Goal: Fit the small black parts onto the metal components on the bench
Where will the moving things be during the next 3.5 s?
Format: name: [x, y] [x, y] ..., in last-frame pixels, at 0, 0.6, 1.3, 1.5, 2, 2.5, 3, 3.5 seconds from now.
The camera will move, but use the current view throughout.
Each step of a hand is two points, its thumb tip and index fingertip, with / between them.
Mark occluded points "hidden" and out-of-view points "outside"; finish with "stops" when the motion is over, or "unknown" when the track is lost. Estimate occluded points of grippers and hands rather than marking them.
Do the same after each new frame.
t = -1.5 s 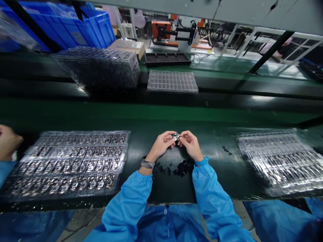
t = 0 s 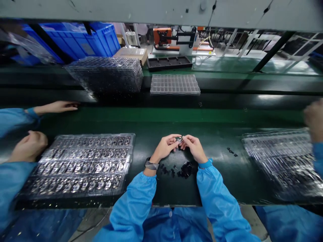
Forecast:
small silver metal component: [180, 140] [161, 130] [103, 150] [106, 145] [107, 141] [107, 141] [108, 141] [111, 139]
left hand: [180, 142]/[181, 137] [161, 130]/[159, 130] [110, 151]/[101, 151] [113, 142]/[104, 144] [109, 140]/[107, 142] unknown
right hand: [182, 137]/[182, 142] [179, 142]/[180, 145] stops

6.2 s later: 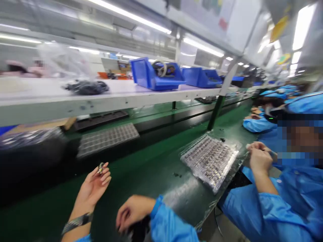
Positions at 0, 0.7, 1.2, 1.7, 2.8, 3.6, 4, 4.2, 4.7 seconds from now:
small silver metal component: [100, 169] [107, 199] [110, 198] [115, 197] [118, 198] [118, 197] [118, 198] stops
small black plastic part: hidden [126, 187] [126, 189] [122, 196] [122, 197] stops
left hand: [105, 166]/[110, 163] [109, 201]/[111, 195] [112, 200]/[113, 195] [116, 200]/[118, 192] [119, 201]/[121, 193] [118, 201]/[121, 192] [120, 202]/[122, 193] [120, 202]/[123, 194] [120, 204]/[124, 195]
right hand: [132, 221]/[135, 214] [126, 189]/[129, 184] [126, 191]/[128, 187] [121, 196]/[125, 193] [122, 198]/[125, 196] [122, 200]/[125, 196] stops

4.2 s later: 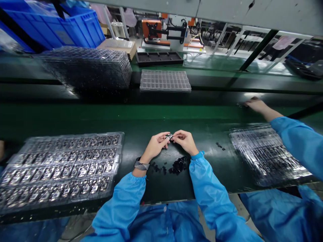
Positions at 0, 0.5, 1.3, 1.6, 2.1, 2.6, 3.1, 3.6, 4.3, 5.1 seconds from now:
small silver metal component: [169, 136] [169, 137] [169, 136] [170, 137] [170, 138] [168, 134] [117, 181] [100, 192] [80, 150] [82, 148]
left hand: [171, 140]/[171, 134] [171, 140]/[172, 135] [170, 140]/[171, 134] [170, 139]/[171, 134] [173, 142]/[172, 135] [170, 137]/[168, 133] [118, 184]/[122, 177] [96, 194]/[103, 184] [81, 148]/[81, 146] [82, 145]/[84, 144]
right hand: [172, 138]/[173, 137] [172, 139]/[173, 137] [172, 138]/[172, 138] [173, 136]/[173, 137] [172, 136]/[173, 140] [178, 130]/[173, 137] [170, 137]/[172, 140] stops

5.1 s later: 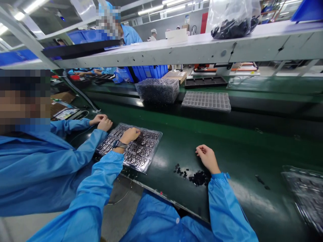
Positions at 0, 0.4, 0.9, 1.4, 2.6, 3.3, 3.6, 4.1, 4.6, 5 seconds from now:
left hand: [139, 133]/[140, 133] [156, 128]/[157, 125] [190, 136]/[191, 139] [191, 137]/[191, 139] [200, 146]/[198, 149] stops
right hand: [196, 147]/[196, 150] [192, 158]/[191, 157] [187, 172]/[187, 169] [190, 157]/[190, 157] [197, 145]/[200, 148] stops

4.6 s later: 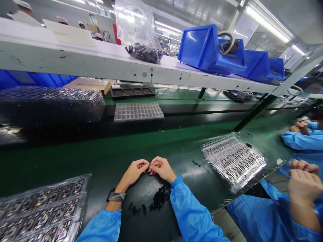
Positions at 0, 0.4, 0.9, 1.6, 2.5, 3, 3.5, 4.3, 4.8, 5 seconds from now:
small silver metal component: [181, 128] [181, 128] [181, 128] [181, 128] [181, 128] hidden hidden [142, 173] [125, 172] [125, 174]
left hand: [150, 165]/[150, 168] [150, 165]/[149, 168] [150, 165]/[150, 166] [150, 165]/[150, 166] [149, 154]/[148, 156] [166, 131]/[163, 131] unknown

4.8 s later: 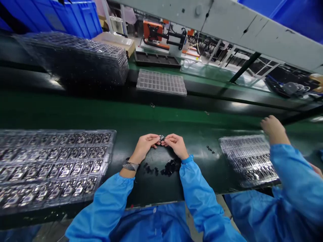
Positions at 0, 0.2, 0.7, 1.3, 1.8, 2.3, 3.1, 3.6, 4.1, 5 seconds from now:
small silver metal component: [161, 138] [162, 138] [162, 139] [162, 141] [163, 141] [163, 140] [164, 141] [161, 142] [95, 181] [59, 151]
left hand: [161, 138]/[160, 138] [162, 139]/[160, 139] [162, 140]/[160, 139] [163, 141]/[161, 141] [164, 141]/[162, 140] [164, 141]/[162, 140] [164, 142]/[163, 141] [163, 140]/[161, 140] [101, 155]/[99, 152] [63, 142]/[60, 143]

